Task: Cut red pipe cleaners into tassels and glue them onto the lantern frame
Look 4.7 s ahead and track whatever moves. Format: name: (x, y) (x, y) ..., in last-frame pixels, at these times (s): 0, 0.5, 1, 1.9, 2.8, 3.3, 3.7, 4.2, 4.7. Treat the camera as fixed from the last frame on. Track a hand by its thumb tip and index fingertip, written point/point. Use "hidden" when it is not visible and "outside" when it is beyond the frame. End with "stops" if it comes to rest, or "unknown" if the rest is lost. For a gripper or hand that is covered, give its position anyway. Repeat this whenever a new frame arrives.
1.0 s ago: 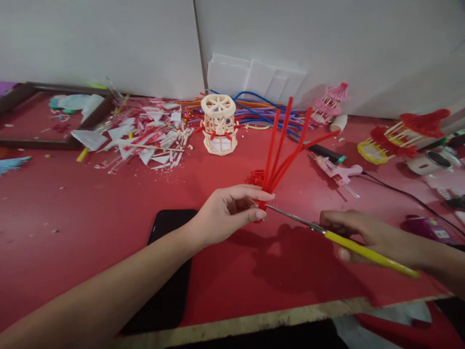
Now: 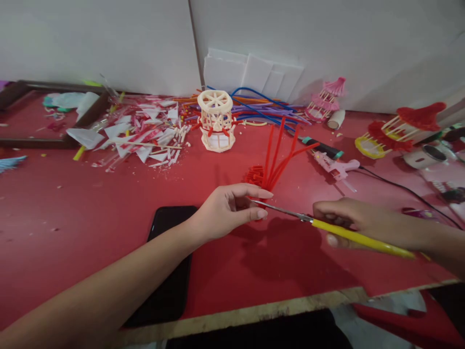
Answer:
scissors with yellow and red handles: (318, 223) (318, 222) (317, 227) (320, 223) (317, 194) stops
bunch of long red pipe cleaners: (278, 166) (279, 169) (278, 164) (271, 158) (253, 151) (247, 147) (241, 140) (286, 167) (291, 174)
left hand: (269, 216)/(271, 199) (269, 217)/(271, 200) (270, 218)/(273, 201) (265, 211)/(269, 192) (261, 197)/(257, 177) (250, 190)/(247, 176) (240, 172)/(243, 170) (265, 211)/(266, 205) (250, 185)/(252, 196)
right hand: (318, 244)/(335, 233) (318, 244)/(337, 233) (312, 251)/(339, 236) (309, 239)/(332, 229) (252, 209)/(250, 189) (257, 205)/(255, 190) (257, 226)/(246, 214) (269, 192)/(257, 191) (264, 190)/(263, 196)

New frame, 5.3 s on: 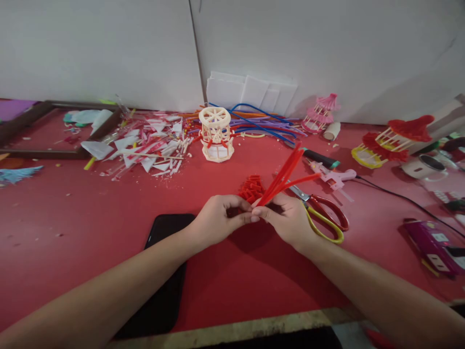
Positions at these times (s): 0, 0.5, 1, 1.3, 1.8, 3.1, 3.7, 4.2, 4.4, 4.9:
bunch of long red pipe cleaners: (280, 181) (229, 158) (227, 156) (234, 164) (241, 167) (231, 165) (233, 166) (243, 163) (246, 162) (233, 159)
left hand: (261, 215)/(252, 220) (244, 187)/(239, 192) (249, 192)/(240, 198) (254, 204)/(252, 215) (249, 203)/(248, 204) (250, 203)/(250, 197) (253, 203)/(246, 201) (250, 205)/(253, 199) (251, 207)/(255, 199) (241, 192)/(241, 186)
right hand: (253, 208)/(253, 209) (263, 187)/(260, 196) (253, 204)/(248, 202) (246, 211)/(248, 220) (249, 210)/(252, 220) (245, 216)/(243, 216) (246, 210)/(251, 218) (245, 207)/(253, 218) (245, 207)/(253, 220) (254, 228)/(252, 228)

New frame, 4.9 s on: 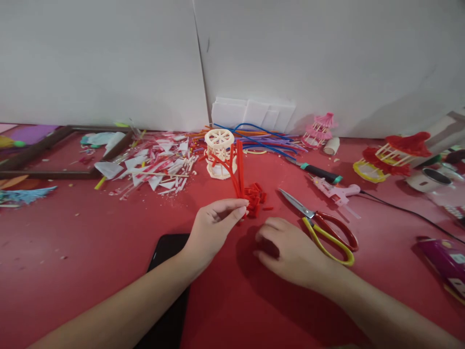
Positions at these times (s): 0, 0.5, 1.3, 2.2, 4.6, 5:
scissors with yellow and red handles: (316, 221) (316, 221) (316, 221) (316, 221) (312, 248) (307, 248)
bunch of long red pipe cleaners: (238, 177) (248, 181) (244, 186) (248, 189) (262, 207) (262, 210)
left hand: (247, 210)/(247, 204) (257, 221)/(254, 212) (255, 217)/(238, 196) (261, 229)/(254, 224) (267, 247)/(267, 230) (268, 249)/(267, 231)
right hand: (260, 248)/(259, 248) (259, 217)/(260, 224) (258, 235)/(251, 224) (257, 237)/(251, 224) (312, 267)/(323, 254) (309, 269)/(321, 253)

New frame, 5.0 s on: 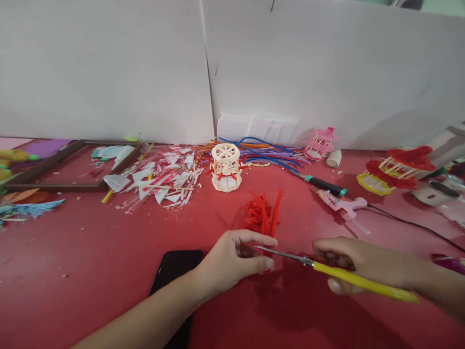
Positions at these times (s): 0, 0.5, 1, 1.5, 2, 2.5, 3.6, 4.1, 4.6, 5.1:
scissors with yellow and red handles: (320, 267) (318, 268) (321, 272) (330, 257) (330, 239) stops
bunch of long red pipe cleaners: (270, 224) (271, 221) (273, 222) (266, 207) (255, 198) (261, 196) (264, 199) (261, 198) (286, 215) (291, 223)
left hand: (278, 267)/(275, 246) (278, 269)/(276, 247) (280, 273)/(279, 251) (272, 253)/(271, 232) (268, 240)/(261, 217) (265, 244)/(269, 223) (265, 238)/(269, 228) (258, 230)/(260, 223) (274, 250)/(277, 247) (279, 260)/(266, 246)
right hand: (322, 290)/(333, 272) (320, 291)/(329, 275) (322, 301)/(343, 294) (321, 278)/(344, 270) (290, 252)/(291, 244) (268, 245)/(268, 243) (275, 230)/(273, 222) (273, 256)/(269, 254) (276, 234)/(270, 238) (278, 238)/(271, 239)

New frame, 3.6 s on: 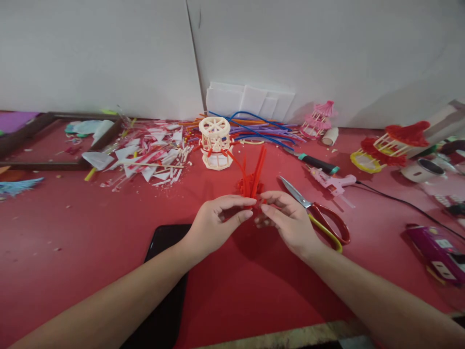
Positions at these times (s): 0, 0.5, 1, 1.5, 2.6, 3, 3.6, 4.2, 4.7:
bunch of long red pipe cleaners: (253, 176) (250, 176) (274, 192) (278, 199) (230, 192) (233, 191) (237, 191) (237, 189) (242, 186)
left hand: (252, 214)/(257, 204) (246, 206)/(249, 200) (260, 224)/(263, 221) (264, 232)/(253, 220) (254, 215)/(251, 209) (256, 215)/(251, 212) (262, 222)/(254, 220) (260, 222)/(255, 229) (261, 216)/(243, 213)
right hand: (262, 206)/(261, 199) (261, 229)/(257, 228) (263, 209)/(258, 214) (264, 213)/(258, 214) (256, 225)/(254, 225) (259, 221)/(258, 221) (259, 225)/(260, 226) (258, 228)/(252, 234) (254, 224)/(260, 234)

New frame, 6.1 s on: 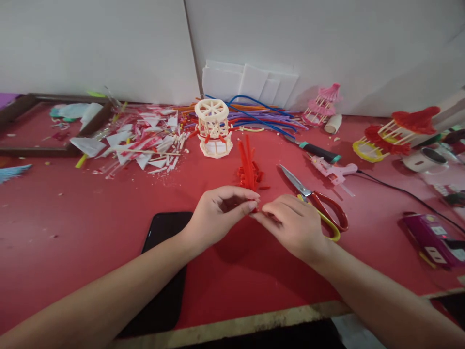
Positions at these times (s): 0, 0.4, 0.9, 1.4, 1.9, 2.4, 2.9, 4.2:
bunch of long red pipe cleaners: (248, 169) (240, 169) (246, 177) (250, 182) (239, 175) (241, 175) (249, 170) (246, 167)
left hand: (259, 206)/(257, 199) (254, 197)/(232, 190) (257, 203)/(234, 193) (261, 210)/(241, 198) (257, 203)/(235, 195) (258, 206)/(239, 206) (257, 206)/(258, 200) (256, 200)/(257, 194)
right hand: (256, 212)/(263, 220) (264, 235)/(258, 209) (263, 218)/(262, 201) (259, 225)/(256, 205) (258, 221)/(259, 203) (252, 211)/(259, 225) (254, 209)/(256, 217) (261, 213)/(260, 210)

